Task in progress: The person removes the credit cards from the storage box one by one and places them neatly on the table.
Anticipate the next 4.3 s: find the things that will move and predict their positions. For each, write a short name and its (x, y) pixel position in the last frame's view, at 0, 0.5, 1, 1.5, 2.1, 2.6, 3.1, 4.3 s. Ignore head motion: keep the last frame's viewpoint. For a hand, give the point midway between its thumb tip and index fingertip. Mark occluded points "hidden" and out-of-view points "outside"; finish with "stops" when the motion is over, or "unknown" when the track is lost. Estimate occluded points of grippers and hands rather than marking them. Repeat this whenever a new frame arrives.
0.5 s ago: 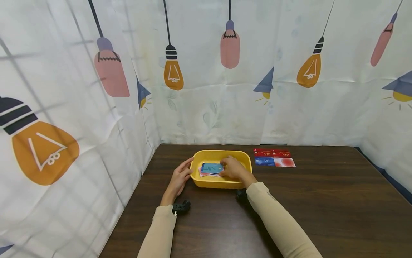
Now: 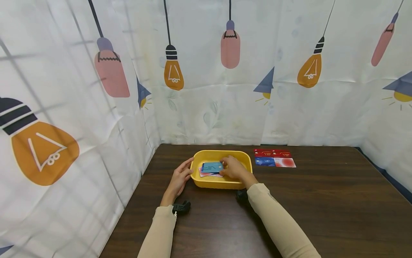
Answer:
light blue VIP card: (213, 167) (215, 164) (215, 162) (215, 158) (215, 154) (218, 150) (230, 154) (258, 153)
right hand: (213, 169) (214, 165) (215, 160) (215, 157) (216, 153) (219, 150) (232, 153) (261, 153)

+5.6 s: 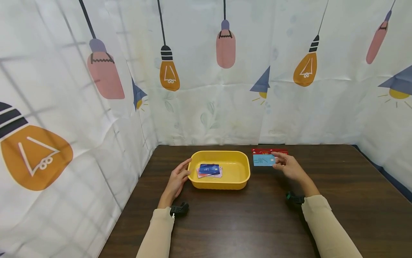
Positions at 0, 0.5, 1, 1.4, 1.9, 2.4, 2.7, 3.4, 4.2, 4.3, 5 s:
light blue VIP card: (264, 160) (265, 164) (264, 168) stops
right hand: (268, 160) (268, 164) (267, 167) (268, 169) (269, 171) (269, 172) (269, 173) (268, 173) (263, 163) (259, 161) (224, 165)

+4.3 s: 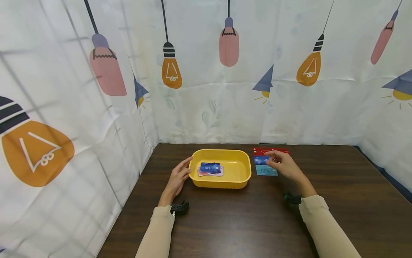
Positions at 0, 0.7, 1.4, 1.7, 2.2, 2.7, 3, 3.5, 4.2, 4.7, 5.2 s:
right hand: (261, 161) (225, 164) (209, 162) (208, 162) (209, 167) (210, 170) (210, 171) (210, 169) (210, 163) (209, 159) (209, 157)

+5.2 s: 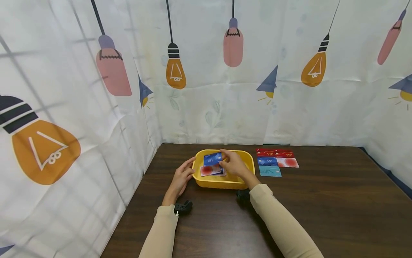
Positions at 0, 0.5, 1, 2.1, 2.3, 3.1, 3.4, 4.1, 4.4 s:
dark blue VIP card: (214, 159) (215, 156) (226, 159) (247, 159) (250, 158) (261, 159) (266, 160) (280, 160) (284, 163)
right hand: (213, 157) (216, 155) (227, 158) (250, 159) (254, 159) (266, 159) (271, 159) (286, 160) (289, 163)

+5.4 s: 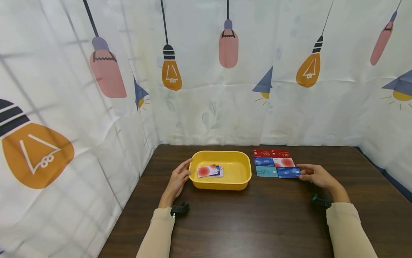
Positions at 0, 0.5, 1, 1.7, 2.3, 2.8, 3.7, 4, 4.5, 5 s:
right hand: (294, 173) (293, 173) (293, 174) (293, 174) (291, 170) (277, 157) (221, 165) (210, 166) (205, 166) (207, 169)

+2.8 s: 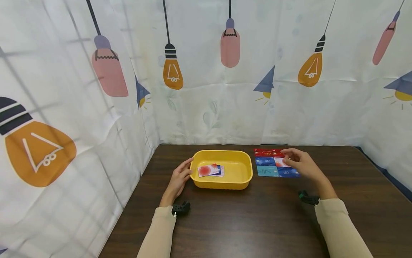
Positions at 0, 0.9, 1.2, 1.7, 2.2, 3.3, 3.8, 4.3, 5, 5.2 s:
white card with red circle: (208, 170) (208, 170) (208, 170) (208, 170) (208, 170) (208, 170) (208, 169) (209, 165) (208, 160) (209, 159)
right hand: (278, 157) (223, 164) (211, 165) (206, 165) (208, 169) (208, 173) (207, 171) (208, 165) (209, 160) (209, 158)

